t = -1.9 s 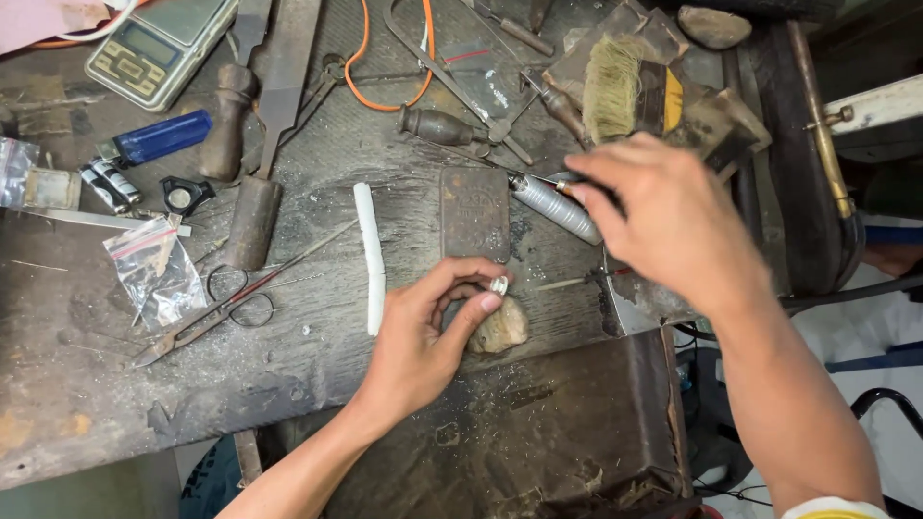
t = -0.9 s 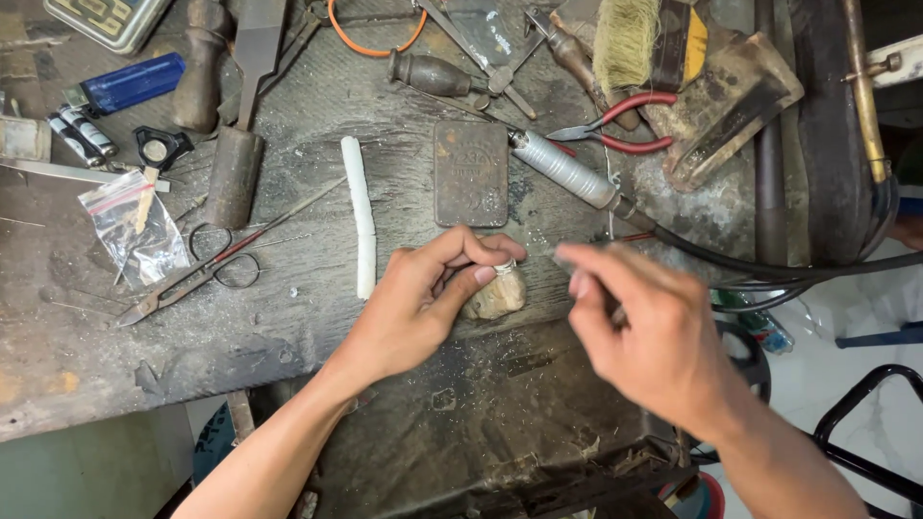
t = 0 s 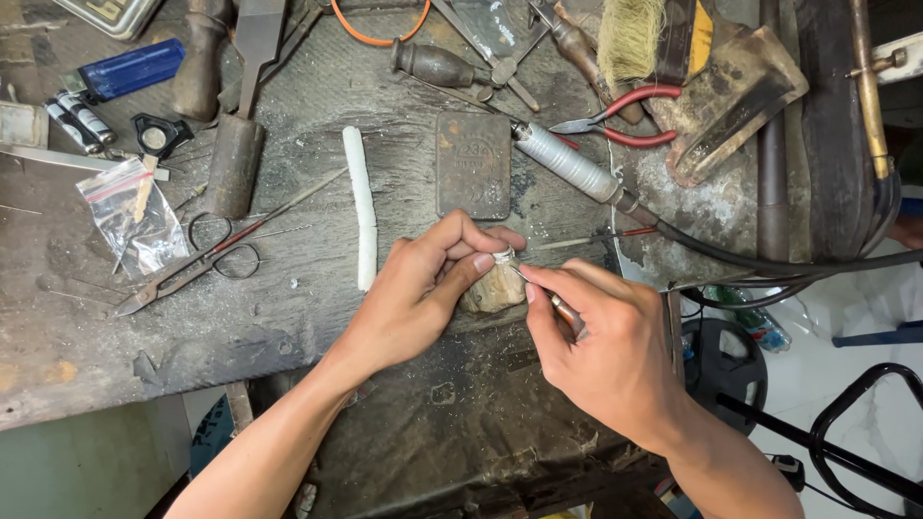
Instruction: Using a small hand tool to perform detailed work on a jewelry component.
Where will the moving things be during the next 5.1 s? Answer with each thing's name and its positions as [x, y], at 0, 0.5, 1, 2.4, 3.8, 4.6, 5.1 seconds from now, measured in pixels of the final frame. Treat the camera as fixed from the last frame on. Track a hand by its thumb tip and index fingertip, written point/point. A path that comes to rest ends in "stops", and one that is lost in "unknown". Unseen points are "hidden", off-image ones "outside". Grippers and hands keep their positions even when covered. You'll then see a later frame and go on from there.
left hand: [487, 260]/[494, 262] [490, 263]/[493, 264] [489, 262]/[489, 263] [486, 265]/[474, 265] [490, 268]/[475, 267] [489, 261]/[476, 266] [490, 257]/[483, 259]
right hand: [533, 284]/[518, 272] [530, 282]/[517, 271] [531, 279]/[517, 274] [526, 281]/[535, 302] [531, 277]/[542, 306] [529, 276]/[515, 266] [531, 276]/[518, 269]

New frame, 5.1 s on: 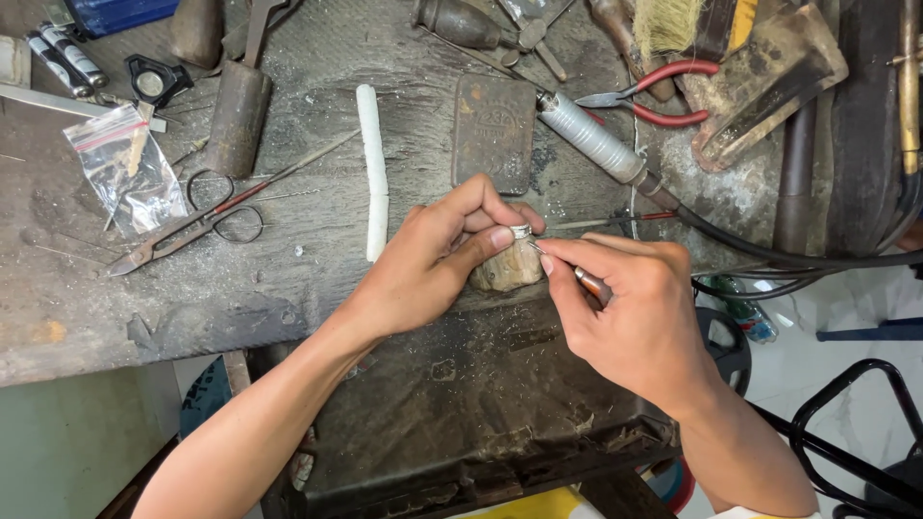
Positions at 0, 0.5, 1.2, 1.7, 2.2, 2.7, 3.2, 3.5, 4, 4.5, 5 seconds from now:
wooden-handled graver: [587, 281] [585, 280] [582, 282] [568, 277] [568, 266] hidden hidden hidden [587, 280] [584, 277] [582, 270]
right hand: [552, 255]/[539, 247] [548, 253]/[536, 248] [547, 253]/[535, 251] [542, 254]/[537, 257] [546, 252]/[545, 269] [547, 253]/[544, 278] [543, 255]/[560, 299] [547, 255]/[553, 289] [550, 257]/[536, 251] [550, 253]/[536, 251] [546, 254]/[541, 261]

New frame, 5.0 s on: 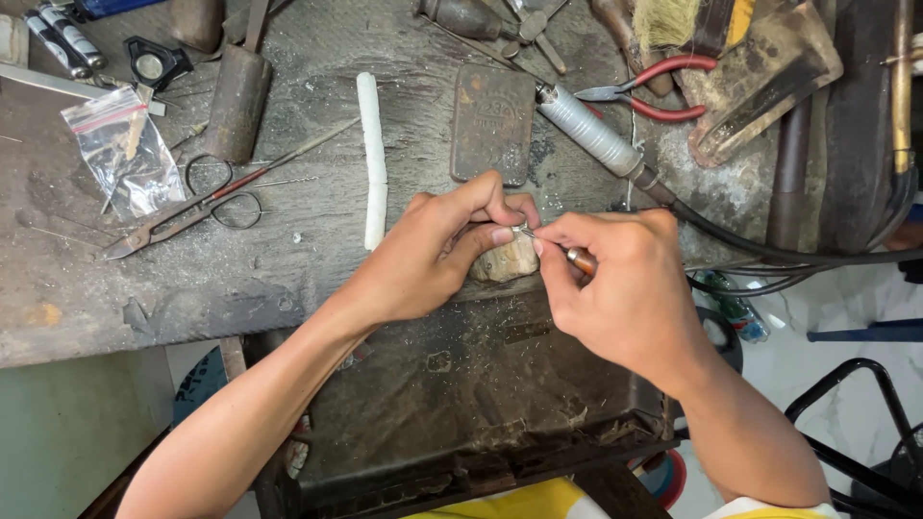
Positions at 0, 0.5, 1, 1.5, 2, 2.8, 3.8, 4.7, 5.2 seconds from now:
wooden-handled graver: [580, 259] [581, 251] [573, 253] [583, 245] [583, 242] [578, 255] [600, 266] [624, 204] [627, 171]
left hand: [508, 229]/[492, 227] [509, 229]/[489, 228] [507, 231]/[488, 230] [506, 230]/[490, 229] [509, 230]/[489, 229] [510, 228]/[494, 230] [510, 223]/[514, 223] [511, 221]/[507, 219] [511, 226]/[507, 219]
right hand: [545, 242]/[540, 250] [545, 238]/[537, 248] [543, 240]/[541, 252] [549, 235]/[564, 265] [547, 233]/[531, 242] [545, 239]/[531, 237] [559, 241]/[544, 230] [587, 175]/[575, 153] [588, 149]/[587, 120]

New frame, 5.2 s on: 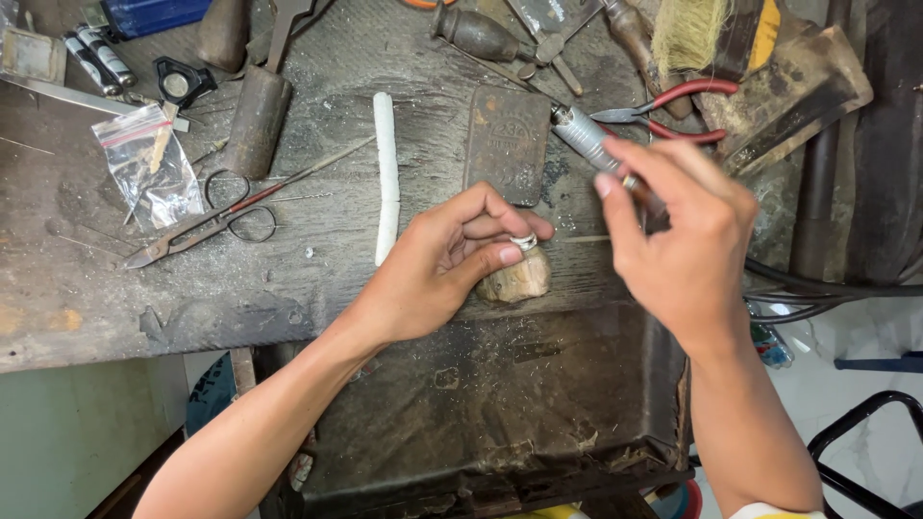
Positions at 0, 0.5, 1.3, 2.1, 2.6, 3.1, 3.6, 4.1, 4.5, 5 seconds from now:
small silver ring: [525, 241] [524, 244] [527, 237] [525, 239] [525, 241] [525, 239] [545, 247] [560, 257] stops
wooden-handled graver: [643, 196] [643, 142] stops
thin metal pick tool: [583, 239] [583, 239] [598, 235] [588, 230] [581, 228] [585, 231] [618, 264] [608, 278] [593, 276] [581, 272]
left hand: [521, 250]/[517, 243] [518, 252]/[543, 217] [523, 255]/[529, 212] [525, 256]/[533, 218] [522, 256]/[537, 229] [529, 258]/[527, 223] [556, 266]/[551, 239] [562, 270]/[573, 260] [565, 275]/[567, 255] [564, 273]/[567, 256]
right hand: [603, 173]/[602, 145] [606, 216]/[600, 212] [624, 254]/[598, 225] [608, 249]/[587, 225] [602, 248]/[583, 224] [600, 248]/[585, 225] [633, 271]/[614, 252] [621, 288]/[603, 266] [606, 280]/[590, 261] [595, 274]/[580, 258]

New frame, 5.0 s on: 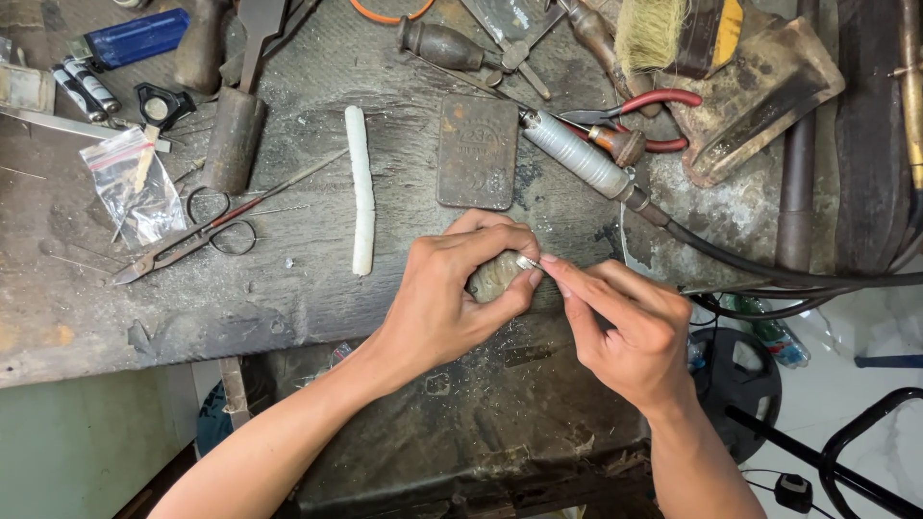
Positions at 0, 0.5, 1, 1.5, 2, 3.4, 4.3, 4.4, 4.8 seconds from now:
thin metal pick tool: [547, 271] [546, 271] [543, 268] [540, 269] [539, 269] [546, 273] [552, 239] [543, 228] [507, 186]
right hand: [567, 273]/[549, 258] [575, 271]/[547, 259] [577, 268]/[547, 258] [568, 285]/[547, 262] [561, 285]/[543, 267] [568, 277]/[550, 263] [570, 261]/[555, 242] [565, 219]/[543, 198] [537, 201]/[504, 185]

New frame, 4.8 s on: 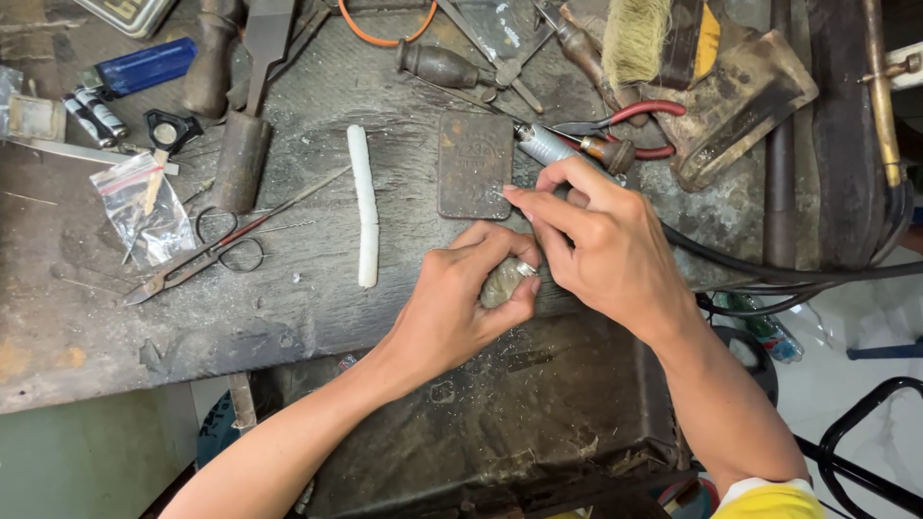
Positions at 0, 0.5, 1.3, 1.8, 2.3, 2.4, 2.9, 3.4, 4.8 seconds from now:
thin metal pick tool: [508, 196] [561, 238] [556, 243] [555, 243] [565, 255] [559, 267] [548, 277] [544, 274] [538, 273]
right hand: [537, 209]/[505, 194] [586, 260]/[569, 231] [575, 254]/[558, 237] [572, 256]/[559, 236] [584, 263]/[571, 246] [583, 279]/[567, 263] [571, 283]/[552, 267] [572, 280]/[549, 267] [568, 301]/[543, 272]

